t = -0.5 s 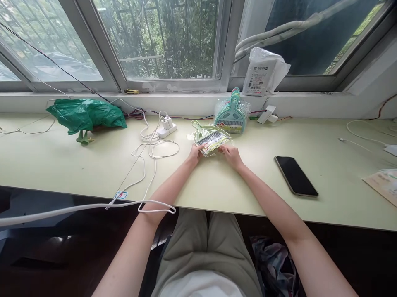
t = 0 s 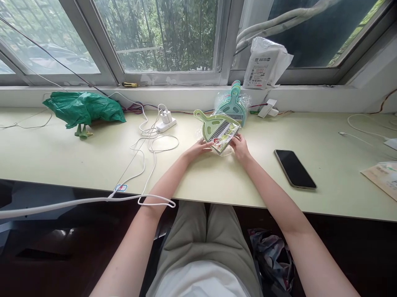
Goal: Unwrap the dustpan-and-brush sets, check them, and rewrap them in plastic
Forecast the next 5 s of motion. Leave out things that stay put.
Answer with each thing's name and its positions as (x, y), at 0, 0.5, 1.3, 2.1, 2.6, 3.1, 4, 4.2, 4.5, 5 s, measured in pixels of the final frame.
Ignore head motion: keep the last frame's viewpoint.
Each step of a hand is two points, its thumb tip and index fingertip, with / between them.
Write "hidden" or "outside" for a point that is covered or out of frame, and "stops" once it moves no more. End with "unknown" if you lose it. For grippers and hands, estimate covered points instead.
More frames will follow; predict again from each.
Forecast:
light green dustpan: (218, 131) (215, 135) (215, 135) (209, 142) (221, 135) (222, 133) (215, 138) (215, 139) (219, 144) (220, 147)
light green hand brush with grey bristles: (217, 130) (215, 133) (213, 134) (210, 142) (220, 133) (221, 132) (214, 138) (215, 140) (218, 144) (220, 147)
colorful paper label card: (225, 138) (223, 140) (223, 140) (222, 144) (230, 140) (231, 138) (235, 136) (246, 134) (263, 139) (269, 145)
clear plastic wrapper bag: (215, 130) (213, 133) (210, 132) (201, 138) (166, 121) (172, 133) (177, 136) stops
left hand: (213, 143)/(214, 138) (199, 131)/(204, 137) (188, 127)/(191, 129) (191, 128)/(190, 129) (152, 129)/(155, 128) (185, 125)/(188, 127) (203, 136)/(204, 140) (203, 136)/(205, 140) (206, 138)/(207, 144) (209, 140)/(207, 147)
right hand: (229, 135)/(233, 134) (226, 137)/(231, 133) (226, 137)/(230, 132) (223, 141)/(223, 134) (232, 135)/(236, 131) (234, 135)/(237, 131) (236, 135)/(235, 137) (250, 136)/(248, 134) (268, 140)/(264, 134) (262, 131)/(254, 129)

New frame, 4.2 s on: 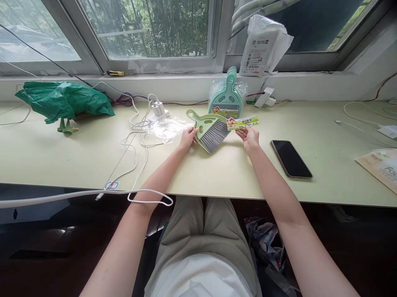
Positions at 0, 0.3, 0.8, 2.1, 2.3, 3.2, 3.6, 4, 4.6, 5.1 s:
light green dustpan: (210, 131) (214, 137) (216, 140) (212, 145) (208, 146) (206, 145) (208, 146) (213, 145) (227, 147) (227, 148)
light green hand brush with grey bristles: (210, 132) (213, 137) (215, 140) (254, 126) (258, 134) (237, 147) (241, 146) (239, 139) (227, 146) (227, 146)
colorful paper label card: (243, 123) (260, 129) (268, 134) stops
left hand: (198, 128)/(199, 133) (201, 131)/(202, 136) (204, 132)/(202, 140) (202, 133)/(200, 140) (198, 133)/(197, 140) (193, 131)/(194, 137) (195, 135)/(192, 140) (200, 136)/(194, 144) (212, 149)/(211, 151) (202, 140)/(207, 140)
right hand: (247, 127)/(244, 126) (265, 131)/(261, 125) (259, 121)/(251, 120) (251, 116)/(237, 118) (256, 117)/(250, 126) (233, 137)/(236, 138) (236, 138)/(240, 137) (236, 132)/(238, 131) (218, 142)/(220, 141) (217, 143)/(219, 142)

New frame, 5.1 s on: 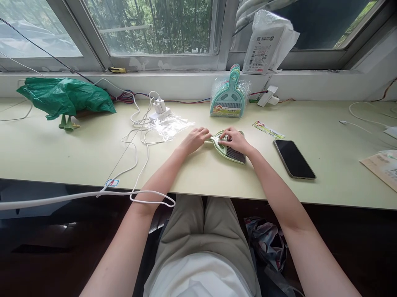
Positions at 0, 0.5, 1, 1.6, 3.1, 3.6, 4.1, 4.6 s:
light green dustpan: (229, 147) (229, 147) (230, 146) (230, 145) (215, 132) (205, 128) (206, 129) (208, 130)
light green hand brush with grey bristles: (228, 145) (229, 145) (229, 146) (229, 145) (214, 131) (204, 127) (205, 129) (207, 130)
colorful paper label card: (269, 130) (269, 130) (269, 130) (269, 130) (267, 130) (244, 131) (239, 135) (221, 142)
left hand: (203, 138)/(209, 138) (204, 139)/(210, 139) (204, 139)/(210, 140) (205, 140)/(209, 140) (206, 133)/(207, 127) (196, 130)/(197, 126) stops
right hand: (219, 142)/(220, 141) (219, 142)/(221, 141) (219, 142)/(222, 141) (220, 142)/(221, 142) (249, 132)/(258, 128) (246, 131)/(248, 127) (246, 135)/(248, 129) (230, 138)/(229, 138)

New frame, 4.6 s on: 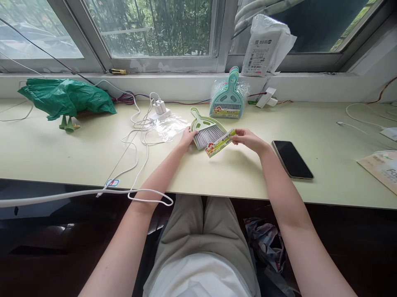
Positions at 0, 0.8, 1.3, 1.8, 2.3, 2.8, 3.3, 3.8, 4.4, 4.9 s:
light green dustpan: (207, 131) (212, 133) (212, 127) (213, 126) (214, 126) (215, 126) (218, 126) (218, 126) (218, 130) (218, 133)
light green hand brush with grey bristles: (207, 130) (210, 130) (211, 124) (211, 124) (213, 124) (213, 124) (216, 124) (216, 125) (216, 128) (216, 132)
colorful paper label card: (221, 143) (217, 139) (216, 132) (217, 132) (219, 131) (219, 130) (222, 129) (222, 129) (222, 132) (223, 135)
clear plastic wrapper bag: (170, 127) (170, 127) (170, 127) (170, 127) (170, 127) (170, 127) (168, 129) (186, 121) (185, 121) (183, 117)
left hand: (198, 131)/(197, 129) (209, 138)/(205, 130) (208, 132)/(200, 124) (208, 131)/(201, 123) (207, 131)/(202, 123) (206, 126)/(203, 123) (184, 132)/(189, 126) (193, 134)/(199, 138) (189, 137)/(197, 134) (186, 134)/(190, 123)
right hand: (229, 138)/(228, 138) (224, 137)/(225, 135) (226, 128)/(232, 123) (224, 130)/(224, 128) (219, 133)/(216, 131) (219, 133)/(218, 131) (222, 132)/(222, 129) (223, 133)/(223, 130) (224, 134)/(223, 131) (225, 137)/(223, 133)

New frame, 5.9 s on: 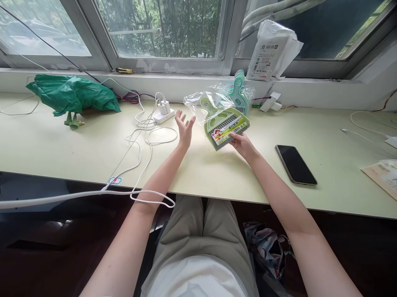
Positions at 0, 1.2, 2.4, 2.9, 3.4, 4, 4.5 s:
clear plastic wrapper bag: (209, 101) (216, 109) (221, 108) (224, 109) (224, 112) (226, 114) (225, 117)
left hand: (194, 115)/(183, 106) (210, 127)/(210, 122) (217, 134)/(217, 128) (222, 137)/(224, 132) (223, 139)/(224, 133) (221, 136)/(221, 128) (218, 133)/(219, 131)

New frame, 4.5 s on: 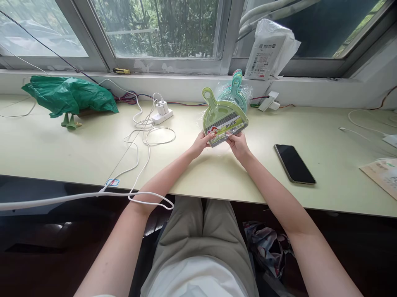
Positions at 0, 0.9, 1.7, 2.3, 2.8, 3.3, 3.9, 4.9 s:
light green dustpan: (223, 121) (219, 121) (214, 120) (211, 124) (213, 126) (216, 126) (221, 126) (225, 122)
light green hand brush with grey bristles: (222, 119) (218, 120) (214, 118) (211, 122) (212, 124) (216, 124) (221, 126) (225, 121)
colorful paper label card: (226, 128) (223, 127) (217, 126) (213, 131) (215, 132) (219, 133) (221, 134) (223, 130)
clear plastic wrapper bag: (223, 117) (219, 121) (214, 121) (211, 124) (212, 126) (216, 125) (221, 126) (225, 120)
left hand: (216, 133)/(217, 131) (213, 133)/(213, 128) (206, 131)/(205, 126) (201, 132)/(204, 129) (206, 136)/(209, 133) (209, 143)/(212, 134) (213, 138)/(212, 132) (207, 130)/(208, 127)
right hand: (225, 132)/(228, 125) (226, 131)/(232, 126) (237, 127)/(235, 128) (230, 132)/(226, 123) (232, 130)/(228, 131) (232, 131)/(233, 127) (233, 131)/(238, 122) (237, 131)/(235, 128)

